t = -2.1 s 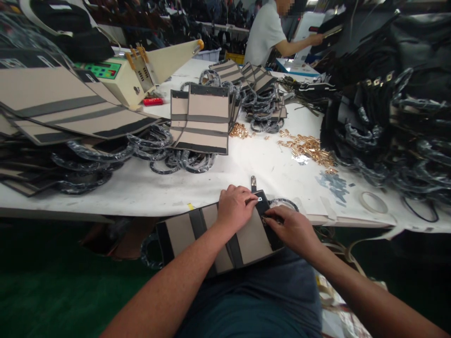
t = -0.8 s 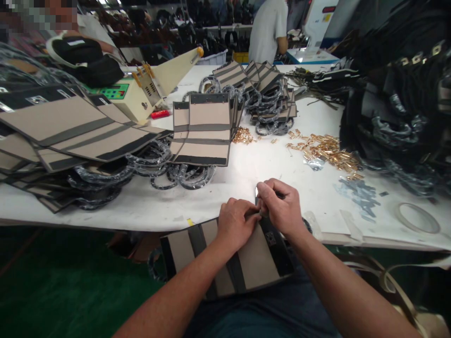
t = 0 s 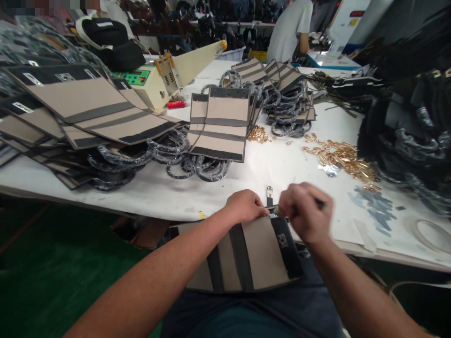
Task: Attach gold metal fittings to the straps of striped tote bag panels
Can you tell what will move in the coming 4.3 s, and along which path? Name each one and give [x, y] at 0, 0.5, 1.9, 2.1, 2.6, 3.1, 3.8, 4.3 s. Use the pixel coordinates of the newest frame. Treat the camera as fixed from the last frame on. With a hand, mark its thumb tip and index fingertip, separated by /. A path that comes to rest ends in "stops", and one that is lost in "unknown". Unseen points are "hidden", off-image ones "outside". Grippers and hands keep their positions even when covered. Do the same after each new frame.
hand tool with wrapped handle: [303, 205] [285, 213] [295, 208] [298, 206] [295, 203] [353, 289] [316, 232] [307, 230]
left hand: [268, 215]/[262, 215] [267, 213]/[259, 218] [265, 212]/[262, 215] [265, 219]/[264, 206] [285, 293]/[290, 249] [279, 290]/[288, 246] stops
right hand: [297, 188]/[299, 210] [265, 201]/[274, 220] [285, 194]/[291, 211] [281, 195]/[287, 212] [277, 192]/[284, 210] [339, 243]/[341, 265] [325, 207]/[325, 224] [311, 210]/[312, 227]

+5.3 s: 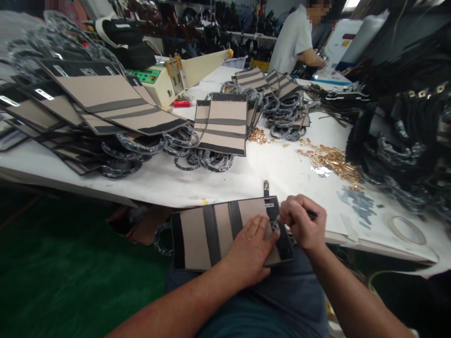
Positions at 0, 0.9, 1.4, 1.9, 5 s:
striped tote bag panel with handles: [229, 233] [250, 232] [289, 307] [285, 243] hidden
hand tool with wrapped handle: [300, 215] [378, 266] hidden hidden hidden
left hand: [270, 268]/[279, 231] [240, 237]/[238, 204] [254, 292]/[222, 202] [242, 208]/[245, 191] unknown
right hand: [293, 201]/[297, 221] [360, 245]/[351, 261] [433, 223]/[341, 211] [338, 184]/[315, 195] unknown

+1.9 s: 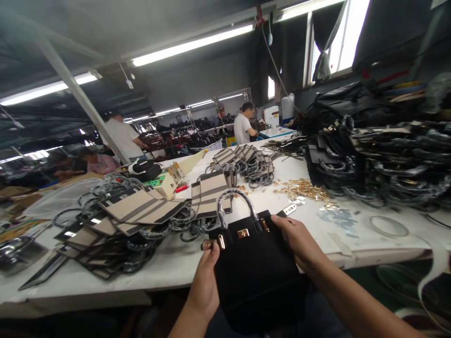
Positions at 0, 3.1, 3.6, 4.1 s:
striped tote bag panel with handles: [255, 268] hidden hidden [255, 303]

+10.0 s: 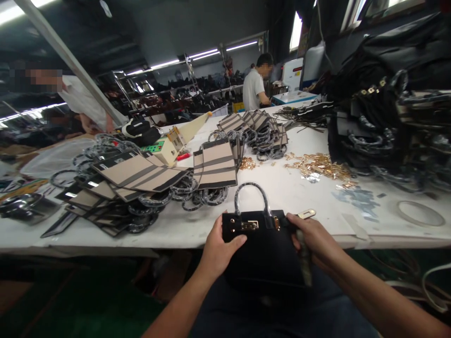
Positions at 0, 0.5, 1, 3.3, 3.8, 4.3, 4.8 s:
striped tote bag panel with handles: [262, 252] [259, 250] [264, 253] [337, 241] [300, 249] [303, 253] [307, 251]
hand tool with wrapped handle: [304, 255] [301, 252] [305, 254] [356, 174] [307, 197] [279, 211] [275, 226]
left hand: [245, 235]/[235, 213] [222, 223]/[231, 224] [227, 227]/[239, 231] [283, 234]/[293, 243] [253, 244]/[257, 251] [256, 245]/[260, 253] [257, 237]/[261, 247]
right hand: [285, 213]/[295, 243] [283, 213]/[294, 240] [288, 215]/[298, 242] [320, 201]/[305, 178] [266, 217]/[257, 211] [267, 201]/[269, 201] [281, 206]/[286, 224]

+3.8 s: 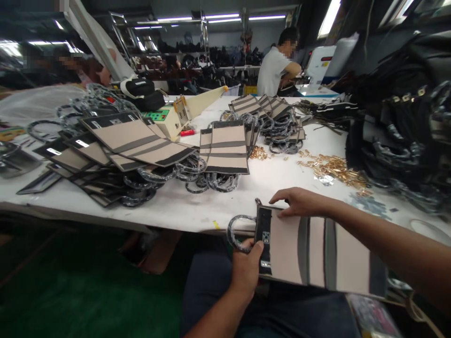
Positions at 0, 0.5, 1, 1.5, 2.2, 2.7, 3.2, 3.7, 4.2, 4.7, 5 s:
striped tote bag panel with handles: [317, 252] [319, 256] [326, 255] [322, 247] [321, 256] [326, 256] [328, 257] [328, 258] [320, 246] [323, 247] [315, 247]
hand tool with wrapped handle: [359, 202] [308, 210] [298, 225] [283, 227] [273, 225] [292, 231] [300, 232] [306, 232] [312, 232] [318, 230] [337, 225]
left hand: [264, 238]/[265, 245] [266, 240]/[267, 247] [269, 232]/[268, 242] [268, 231]/[267, 243] [267, 234]/[265, 246] [267, 235]/[266, 244] [254, 240]/[246, 233] [269, 236]/[270, 214] [262, 231]/[267, 211] stops
right hand: [281, 212]/[270, 204] [295, 197]/[293, 197] [308, 205]/[310, 225] [270, 215]/[280, 235] [256, 215]/[268, 236] [283, 217]/[289, 240] [276, 218]/[271, 215] [279, 222]/[275, 222] [274, 223]/[271, 222] [276, 216]/[276, 221] [341, 196]/[337, 195]

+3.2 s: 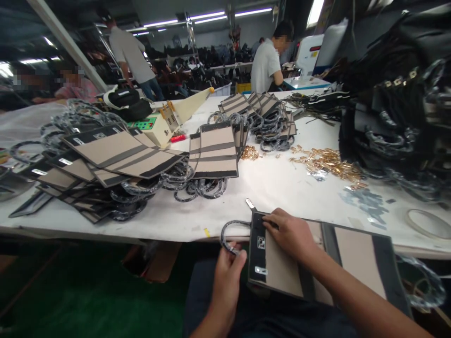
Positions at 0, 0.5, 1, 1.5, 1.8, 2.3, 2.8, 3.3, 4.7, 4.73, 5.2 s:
striped tote bag panel with handles: [321, 261] [321, 261] [313, 248] [316, 250] [308, 251] [311, 260] [309, 272] [312, 268] [313, 262] stops
hand tool with wrapped handle: [289, 237] [298, 235] [305, 234] [311, 231] [330, 224] [358, 213] [295, 239] hidden hidden hidden hidden
left hand: [243, 250]/[237, 241] [261, 243]/[261, 218] [255, 236]/[258, 216] [256, 236]/[259, 215] [255, 236]/[257, 215] [259, 244]/[257, 220] [259, 241]/[257, 222] [258, 235]/[257, 221] [259, 222]/[262, 219] stops
right hand: [267, 222]/[262, 219] [271, 226]/[267, 226] [267, 227]/[263, 226] [267, 220]/[268, 224] [333, 192]/[330, 191] [337, 194]/[337, 197] [259, 220]/[257, 222] [264, 221]/[261, 223] [267, 223]/[262, 222] stops

